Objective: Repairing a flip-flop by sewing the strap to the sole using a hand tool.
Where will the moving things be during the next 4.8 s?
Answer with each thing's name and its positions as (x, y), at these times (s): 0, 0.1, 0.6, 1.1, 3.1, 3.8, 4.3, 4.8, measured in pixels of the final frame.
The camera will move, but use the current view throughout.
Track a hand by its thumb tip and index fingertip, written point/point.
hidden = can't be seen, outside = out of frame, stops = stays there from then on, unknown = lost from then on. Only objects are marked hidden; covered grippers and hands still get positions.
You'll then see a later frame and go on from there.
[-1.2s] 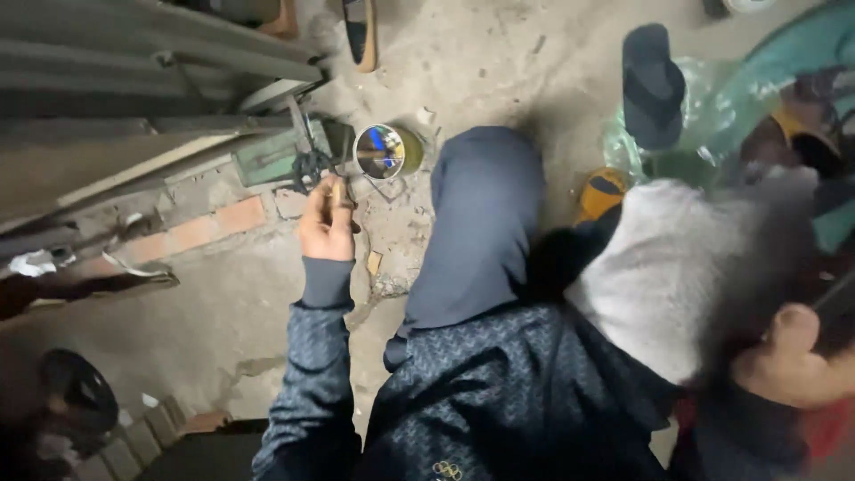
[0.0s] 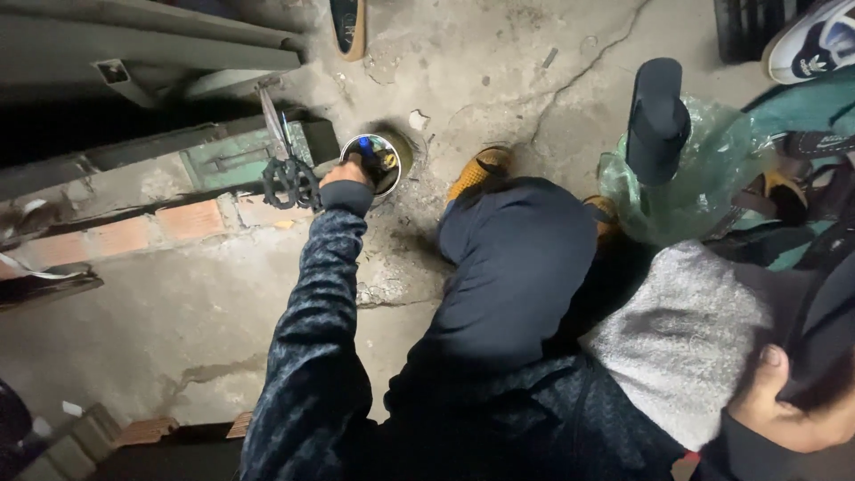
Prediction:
wooden-handled sewing awl: (354, 159) (349, 162) (329, 174) (344, 226) (375, 216) hidden hidden hidden
round tin can of small tools: (375, 162) (375, 162) (375, 162) (375, 162) (375, 162) (368, 162) (379, 137) (371, 147)
black flip-flop: (820, 327) (816, 326) (810, 339) (833, 363) outside (813, 328) (819, 306) (825, 316)
left hand: (361, 177)/(359, 172) (360, 174)/(355, 172) (330, 188)/(325, 186) (334, 238)/(340, 231) (382, 217)/(390, 212) (368, 188)/(358, 182) (371, 175)/(354, 147) (359, 186)/(348, 160)
right hand: (777, 352)/outside (774, 352)/outside (777, 356)/outside (783, 375)/outside (781, 351)/outside (772, 338)/(853, 334) (781, 330)/outside (789, 342)/outside

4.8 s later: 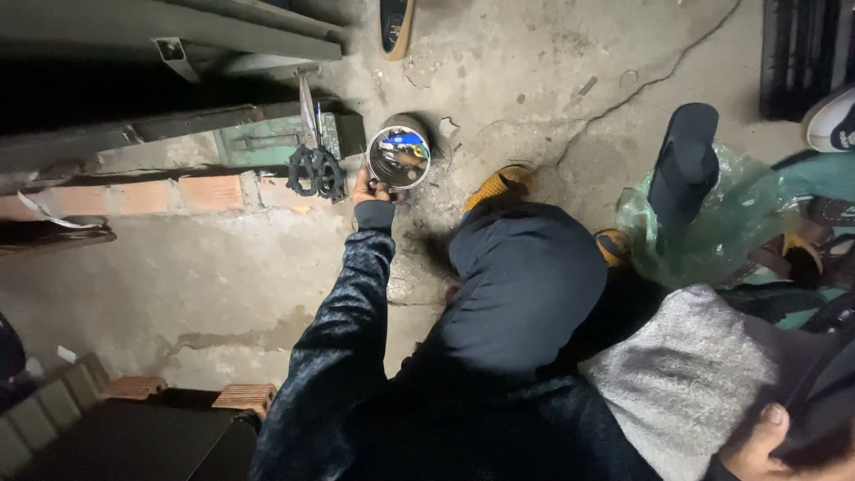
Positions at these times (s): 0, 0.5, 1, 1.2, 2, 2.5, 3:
wooden-handled sewing awl: hidden hidden hidden hidden (563, 352) (480, 304) hidden
round tin can of small tools: (399, 154) (391, 169) (444, 202) stops
black flip-flop: (822, 394) (819, 400) outside outside (777, 470) (777, 470) hidden
white towel: (688, 377) (688, 377) (688, 377) (688, 377) (688, 377) (755, 442) (828, 323)
left hand: (380, 186)/(373, 159) (377, 191)/(365, 175) (330, 187)/(327, 189) (333, 190)/(326, 182) (588, 350)/(584, 325) (505, 320)/(501, 295) (483, 287)/(491, 272)
right hand: (782, 412)/outside (773, 414)/(854, 419) outside outside (720, 454)/(725, 433) outside (847, 340)/(848, 324)

